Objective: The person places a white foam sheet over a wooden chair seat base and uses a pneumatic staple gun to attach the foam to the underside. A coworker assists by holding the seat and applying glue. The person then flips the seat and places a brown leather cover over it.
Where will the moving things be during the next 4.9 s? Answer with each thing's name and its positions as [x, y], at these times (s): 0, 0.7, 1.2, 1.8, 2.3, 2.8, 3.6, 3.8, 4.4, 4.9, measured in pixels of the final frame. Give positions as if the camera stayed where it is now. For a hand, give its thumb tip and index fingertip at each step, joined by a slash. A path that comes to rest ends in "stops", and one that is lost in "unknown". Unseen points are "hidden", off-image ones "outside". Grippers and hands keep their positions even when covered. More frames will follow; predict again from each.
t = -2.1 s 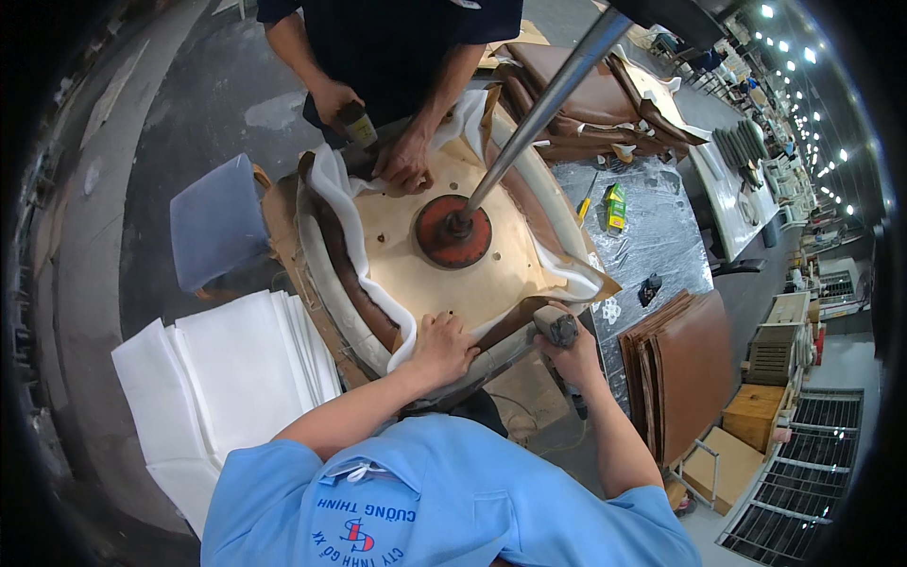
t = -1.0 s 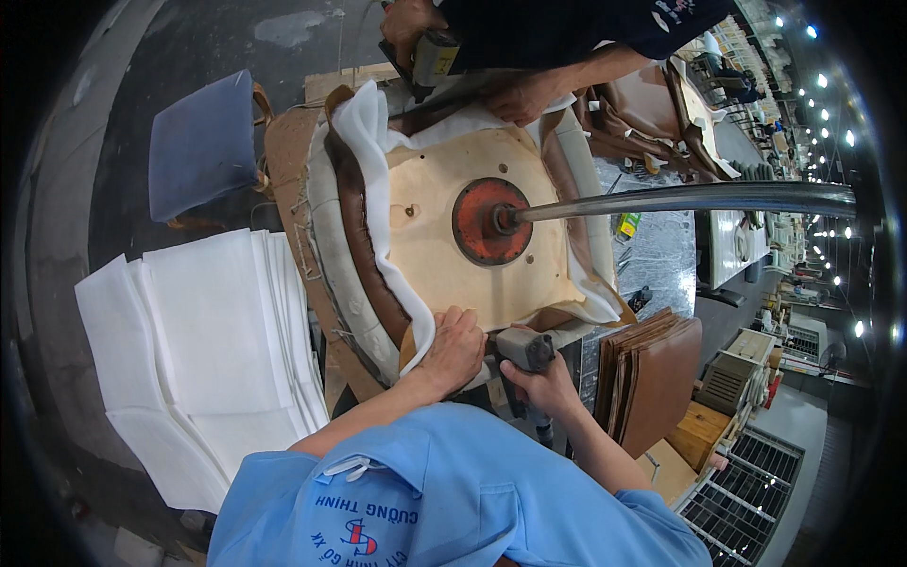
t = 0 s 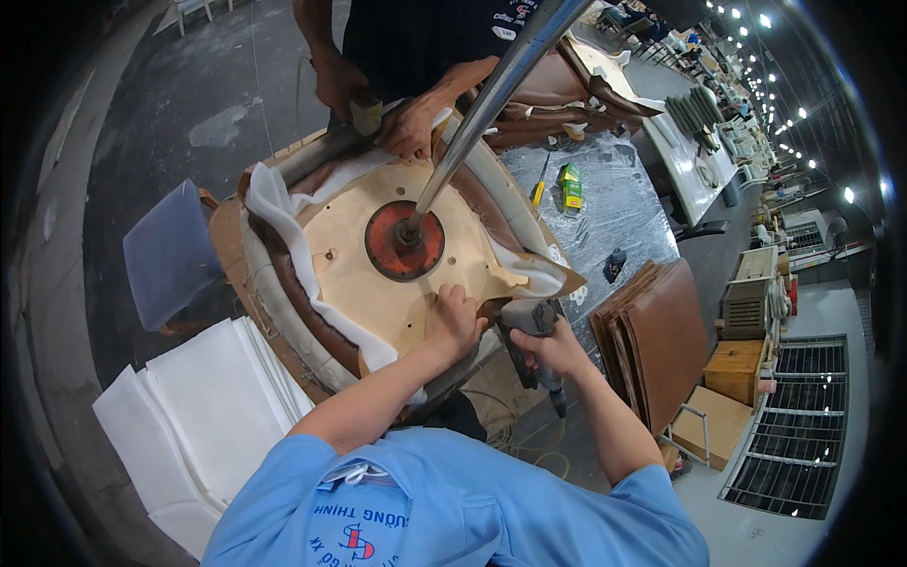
grey pneumatic staple gun: [533, 329] [520, 313] [518, 315] [517, 316] [509, 316] [504, 326] [496, 329] [496, 325] [495, 334] [490, 328]
left hand: [482, 321]/[470, 311] [481, 313]/[475, 313] [478, 319]/[469, 316] [475, 328]/[460, 318] [472, 323]/[461, 315] [467, 327]/[457, 321] [460, 329]/[451, 324] [460, 330]/[449, 316] [462, 336]/[432, 287] [455, 333]/[431, 285]
right hand: [510, 335]/[511, 312] [497, 321]/[505, 318] [498, 324]/[499, 311] [493, 327]/[496, 311] [486, 330]/[491, 317] [481, 339]/[486, 325] [474, 341]/[479, 329] [474, 338]/[478, 322] [475, 349]/[473, 322] [470, 344]/[473, 328]

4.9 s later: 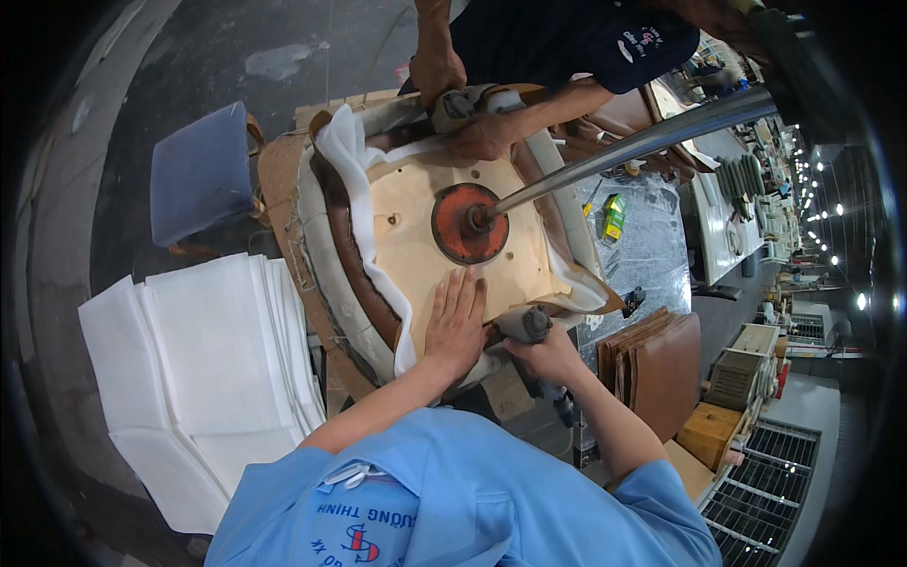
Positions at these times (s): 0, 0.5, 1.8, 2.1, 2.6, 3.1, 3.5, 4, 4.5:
grey pneumatic staple gun: [529, 335] [524, 342] [538, 394] [548, 416] [590, 350] [596, 316] [593, 307] [603, 312] [603, 312]
grey padded seat mold on swivel board: [439, 252] [439, 252] [439, 252] [439, 252] [465, 254] [454, 248] [440, 259] [442, 242] [443, 243]
left hand: [488, 329]/[481, 277] [484, 332]/[481, 280] [480, 347]/[479, 297] [519, 379]/[530, 329] [488, 367]/[503, 330] [489, 373]/[499, 340] [484, 375]/[500, 340] [491, 373]/[498, 340] [485, 346]/[480, 324]
right hand: [507, 345]/[511, 330] [506, 352]/[507, 337] [512, 397]/[537, 360] [531, 415]/[555, 392] [583, 344]/[585, 343] [597, 303]/[596, 302] [605, 305]/[604, 307] [560, 245]/[575, 221] [544, 248]/[576, 214]

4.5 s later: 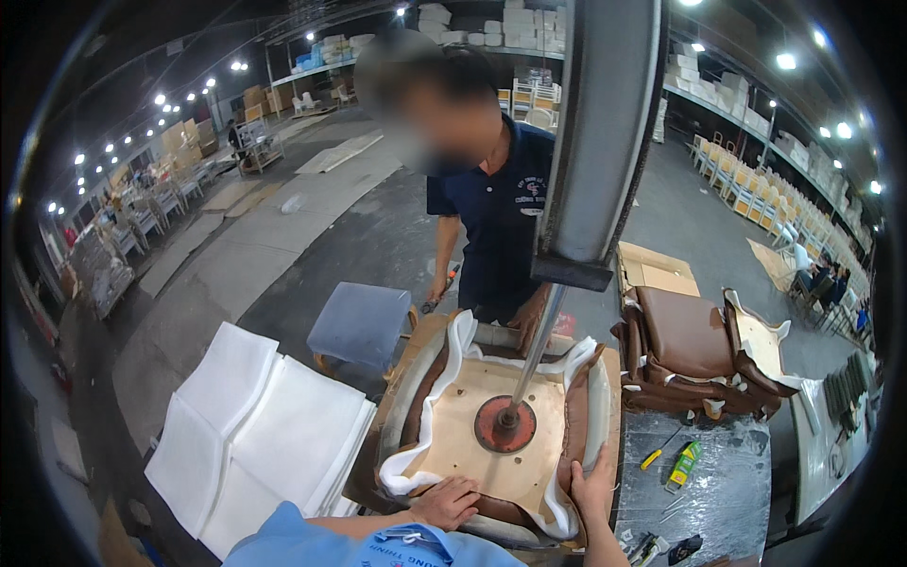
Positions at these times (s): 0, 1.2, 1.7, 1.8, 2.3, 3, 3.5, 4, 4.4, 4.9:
brown upholstered seat with plywood base: [496, 430] [495, 437] [495, 432] [491, 429] [507, 446] [542, 396] stops
grey padded seat mold on swivel board: [496, 439] [497, 444] [493, 443] [488, 439] [505, 458] [517, 448] [528, 447] [524, 438] [500, 479] [512, 468]
left hand: [480, 510]/[483, 492] [483, 509]/[487, 495] [442, 535]/[449, 505] [437, 531]/[444, 501] outside/[507, 563] [543, 537]/[550, 512] [544, 538]/[556, 508] [541, 544]/[551, 512] [521, 550]/[521, 517] [535, 542]/[527, 514]
right hand: [575, 465]/[612, 439] [590, 461]/[614, 436] [576, 480]/[606, 458] [567, 492]/[600, 469] outside outside outside outside outside outside

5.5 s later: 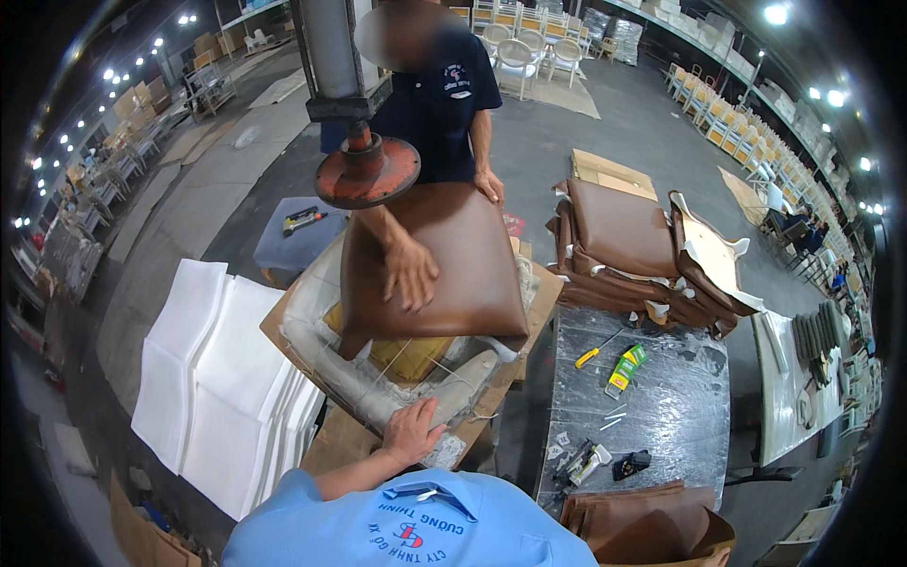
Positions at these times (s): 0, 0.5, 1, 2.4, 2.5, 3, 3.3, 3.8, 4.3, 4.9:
grey padded seat mold on swivel board: [408, 340] [382, 339] [368, 341] [350, 327] [338, 324] [294, 325] stops
brown leather sheet with tan backing: [666, 536] [660, 528] [633, 481] [266, 499] [225, 479] [207, 459] [137, 421] [94, 412] [210, 381] [361, 272]
left hand: [442, 427]/[432, 397] [449, 428]/[440, 397] [442, 430]/[439, 399] [351, 424]/[349, 398] [357, 427]/[352, 397] [381, 420]/[382, 386] [382, 428]/[393, 414] [342, 442]/[353, 431] [227, 352]/[231, 346] [310, 191]/[309, 184]
right hand: [733, 538]/[723, 536] [757, 524]/[758, 516] [757, 481]/[756, 475] [450, 486]/[458, 472] [432, 448]/[440, 439] [381, 348]/[394, 350] [408, 365]/[418, 354] [542, 438]/[531, 426] [566, 359]/[559, 345] [521, 198]/[526, 188]

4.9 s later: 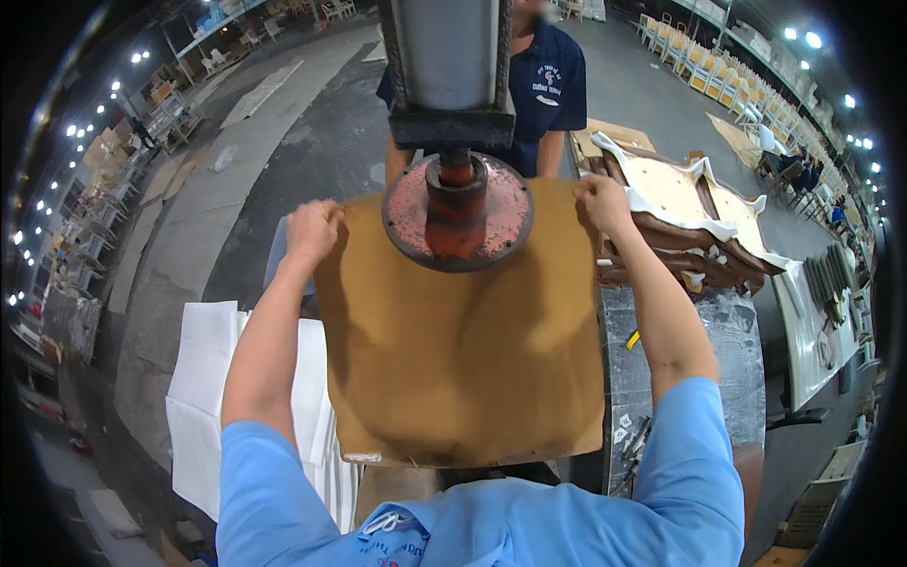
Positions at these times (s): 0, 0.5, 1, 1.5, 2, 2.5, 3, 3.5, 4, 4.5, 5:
brown leather sheet with tan backing: [461, 326] [459, 345] [462, 348] [456, 336] [408, 359] [431, 348] [456, 340] [476, 331] [479, 350] [496, 341] [453, 342]
plywood seat base with white foam sheet: [305, 376] [305, 376] [305, 376] [305, 376] [305, 376] [305, 376] [234, 366] [250, 363] [255, 354] [253, 349] [215, 319]
left hand: [339, 218]/[335, 210] [345, 406]/[336, 402] [343, 401]/[350, 400] [350, 409]/[354, 409] [364, 409]/[366, 411] [331, 448]/[315, 435] [292, 418]/[289, 408] [321, 428]/[313, 408] [315, 423]/[309, 403] [310, 422]/[307, 398] [228, 387]/[215, 375]
right hand: [580, 195]/[581, 183] [585, 390]/[589, 387] [593, 386]/[594, 393] [598, 386]/[603, 387] [420, 437]/[425, 424] [446, 446]/[447, 437] [423, 456]/[437, 459] [434, 462]/[441, 464] [436, 469]/[439, 469] [453, 479]/[459, 474] [434, 471]/[439, 462]

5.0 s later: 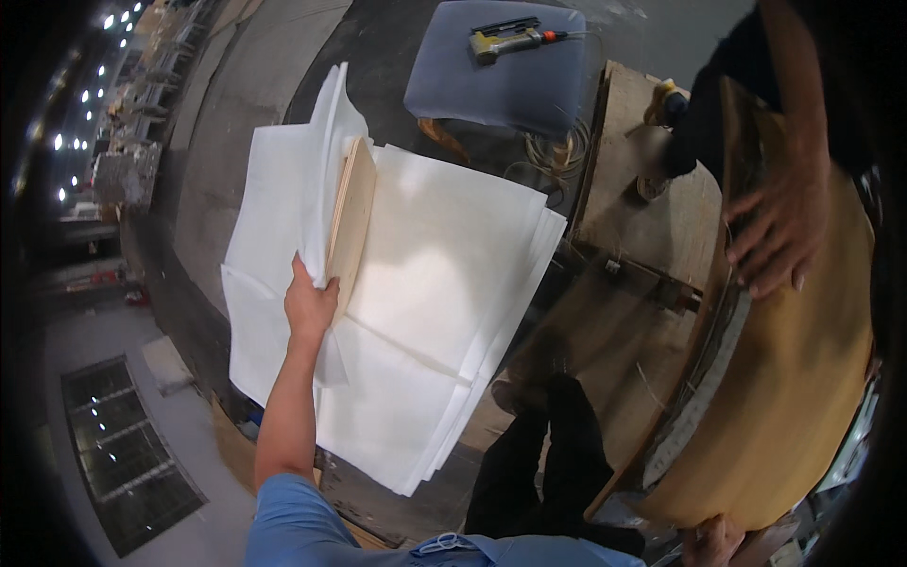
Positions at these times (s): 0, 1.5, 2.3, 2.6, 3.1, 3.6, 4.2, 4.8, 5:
brown leather sheet with tan backing: [787, 369] [869, 305] stops
plywood seat base with white foam sheet: [340, 213] [270, 563] outside [806, 473] [853, 413] [847, 394] [812, 363] [810, 379] [815, 374]
left hand: [329, 284]/[305, 259] [137, 552]/[104, 502] unknown
right hand: [690, 526]/[702, 521] outside/[439, 548] [787, 552]/[804, 509] [834, 471]/[835, 449] unknown

